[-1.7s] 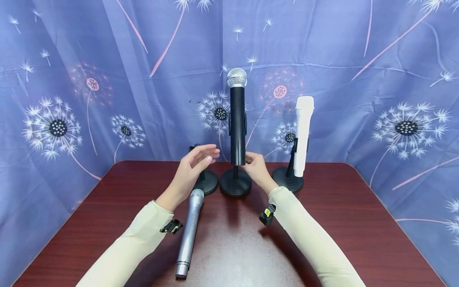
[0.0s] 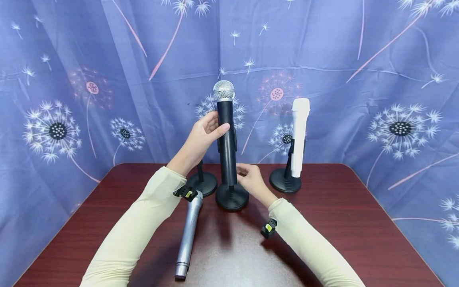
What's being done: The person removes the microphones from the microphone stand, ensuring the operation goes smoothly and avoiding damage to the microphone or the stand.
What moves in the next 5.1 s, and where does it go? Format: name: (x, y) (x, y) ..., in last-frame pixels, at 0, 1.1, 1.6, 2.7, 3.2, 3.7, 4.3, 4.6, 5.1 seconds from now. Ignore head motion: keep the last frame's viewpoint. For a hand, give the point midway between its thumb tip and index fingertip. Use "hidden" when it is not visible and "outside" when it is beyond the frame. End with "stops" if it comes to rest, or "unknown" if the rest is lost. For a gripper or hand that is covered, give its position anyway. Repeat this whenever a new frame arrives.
black microphone with silver mesh head: (227, 134) (224, 129) (222, 128) (221, 127) (220, 133) (214, 132) (206, 130) (211, 155) (212, 185)
black round-base microphone stand: (232, 189) (232, 186) (232, 185) (236, 175) (239, 168) (239, 172) (240, 170) (238, 169) (236, 169)
left hand: (228, 117) (226, 114) stops
right hand: (233, 170) (230, 167) (230, 167) (234, 159) (236, 159) (239, 161) (241, 156) stops

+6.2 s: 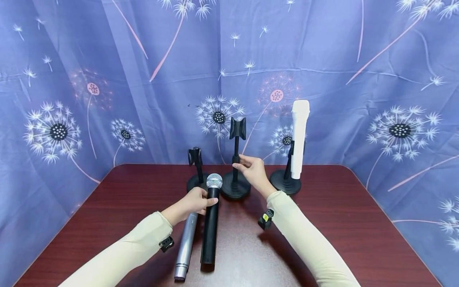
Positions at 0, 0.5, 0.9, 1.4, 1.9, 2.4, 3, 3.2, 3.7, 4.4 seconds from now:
black microphone with silver mesh head: (212, 219) (209, 225) (210, 230) (211, 232) (211, 233) (209, 232) (207, 233) (208, 233) (234, 233) (234, 233)
left hand: (217, 201) (215, 208) (217, 213) (217, 216) (217, 215) (216, 216) (214, 216) (213, 215) (211, 189) (228, 121)

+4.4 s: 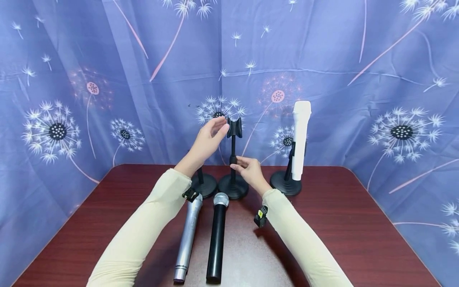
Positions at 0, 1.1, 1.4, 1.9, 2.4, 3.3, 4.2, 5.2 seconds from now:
left hand: (229, 121) (237, 118) (237, 119) (238, 121) (237, 125) (237, 129) stops

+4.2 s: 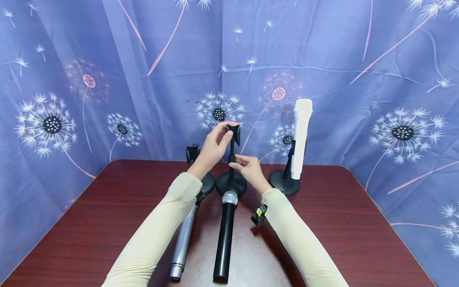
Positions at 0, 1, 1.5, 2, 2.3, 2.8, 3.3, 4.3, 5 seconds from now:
black microphone with silver mesh head: (226, 235) (226, 235) (226, 235) (226, 235) (226, 235) (226, 235) (226, 235) (226, 235) (237, 239)
left hand: (237, 128) (237, 129) (237, 129) (238, 133) (237, 141) (236, 149) (236, 148) (225, 167) (239, 194)
right hand: (233, 159) (234, 159) (233, 159) (233, 160) (233, 160) (232, 160) (232, 160) (243, 161) (258, 166)

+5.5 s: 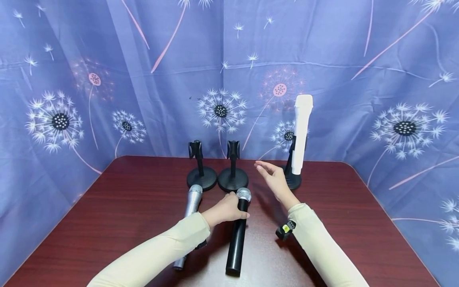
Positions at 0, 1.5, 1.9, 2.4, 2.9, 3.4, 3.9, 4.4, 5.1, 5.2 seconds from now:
black microphone with silver mesh head: (239, 230) (216, 227) (210, 228) (209, 228) (206, 228) (202, 227) stops
left hand: (245, 208) (225, 214) (219, 214) (217, 211) (215, 209) (213, 207) (211, 205) (208, 193) (219, 189) (220, 188)
right hand: (259, 164) (252, 171) (251, 172) (252, 174) (258, 178) (264, 181) (270, 182) (290, 177) (298, 163) (296, 163)

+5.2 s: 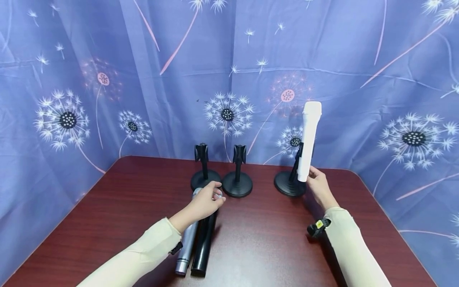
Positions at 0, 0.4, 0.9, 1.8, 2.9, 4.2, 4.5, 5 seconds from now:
white microphone: (308, 141) (307, 142) (306, 142) (297, 140) (283, 145) (267, 154) stops
black microphone stand with ridged base: (293, 174) (293, 174) (293, 175) (284, 182) (274, 192) (266, 204) stops
left hand: (226, 192) (228, 190) (228, 190) (230, 188) (262, 159) (272, 147) stops
right hand: (302, 169) (298, 169) (299, 168) (293, 171) (281, 176) (270, 184) stops

